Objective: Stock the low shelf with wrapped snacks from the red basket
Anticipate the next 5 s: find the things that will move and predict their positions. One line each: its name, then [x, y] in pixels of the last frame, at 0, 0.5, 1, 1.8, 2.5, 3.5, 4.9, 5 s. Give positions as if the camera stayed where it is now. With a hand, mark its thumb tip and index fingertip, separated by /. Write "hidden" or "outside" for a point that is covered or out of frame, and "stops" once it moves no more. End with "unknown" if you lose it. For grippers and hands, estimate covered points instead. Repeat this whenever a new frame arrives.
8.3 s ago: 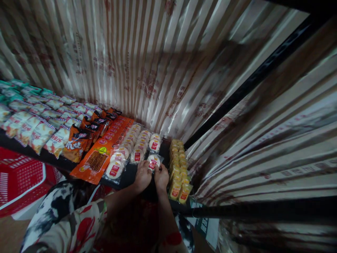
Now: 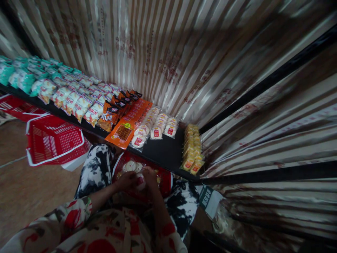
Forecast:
round white rice cracker packet with red label: [140, 182] [142, 182] [148, 173] [158, 161] [162, 158] [167, 151] [172, 138] [172, 138]

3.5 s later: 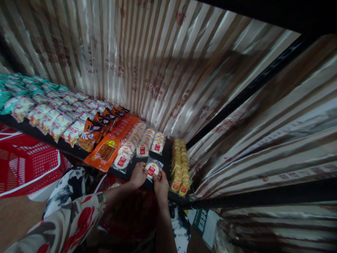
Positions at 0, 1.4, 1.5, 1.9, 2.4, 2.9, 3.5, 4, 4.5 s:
round white rice cracker packet with red label: [153, 169] [159, 155] [158, 154] [158, 154] [157, 152] stops
left hand: [145, 171]/[146, 167] [153, 162]/[155, 154] [153, 162]/[154, 154] [150, 162]/[151, 154] [149, 163]/[151, 155] [149, 164]/[153, 156] [150, 166]/[153, 157] [150, 170]/[155, 165] [147, 186]/[150, 180]
right hand: [155, 173]/[158, 169] [162, 157]/[165, 155] [161, 157]/[165, 154] [162, 156]/[165, 154] [161, 154]/[163, 152] [160, 154]/[163, 152] [160, 154]/[163, 152] [160, 160]/[160, 157] [149, 176]/[149, 172]

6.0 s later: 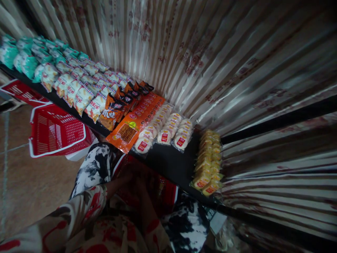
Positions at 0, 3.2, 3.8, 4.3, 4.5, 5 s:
round white rice cracker packet with red label: hidden hidden [139, 179] [144, 179] [150, 179] [156, 176]

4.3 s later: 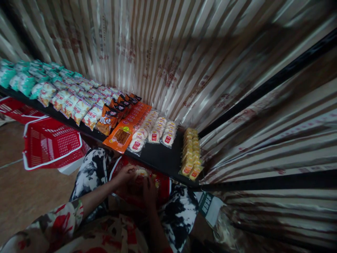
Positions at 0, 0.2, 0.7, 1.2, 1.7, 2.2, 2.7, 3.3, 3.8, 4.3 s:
round white rice cracker packet with red label: [141, 174] [145, 172] [150, 169] [157, 165] [161, 160] [166, 155] [168, 151] [169, 146] stops
left hand: [137, 173]/[139, 172] [140, 170]/[142, 168] [146, 163]/[146, 163] [150, 161]/[154, 158] [154, 159]/[158, 153] [158, 156]/[162, 151] [161, 153]/[164, 148] [164, 150]/[165, 145] stops
right hand: [146, 178]/[145, 174] [150, 176]/[147, 175] [156, 172]/[156, 168] [161, 167]/[161, 165] [164, 162]/[167, 160] [168, 157]/[171, 155] [170, 153]/[174, 150] [171, 148]/[175, 146] stops

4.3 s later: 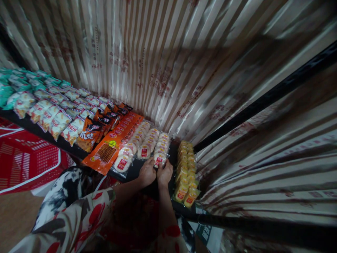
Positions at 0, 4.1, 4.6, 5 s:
left hand: [153, 170]/[157, 161] [117, 204]/[119, 203] unknown
right hand: [162, 163]/[166, 159] [124, 195]/[123, 192] [126, 204]/[128, 196] [129, 204]/[129, 200]

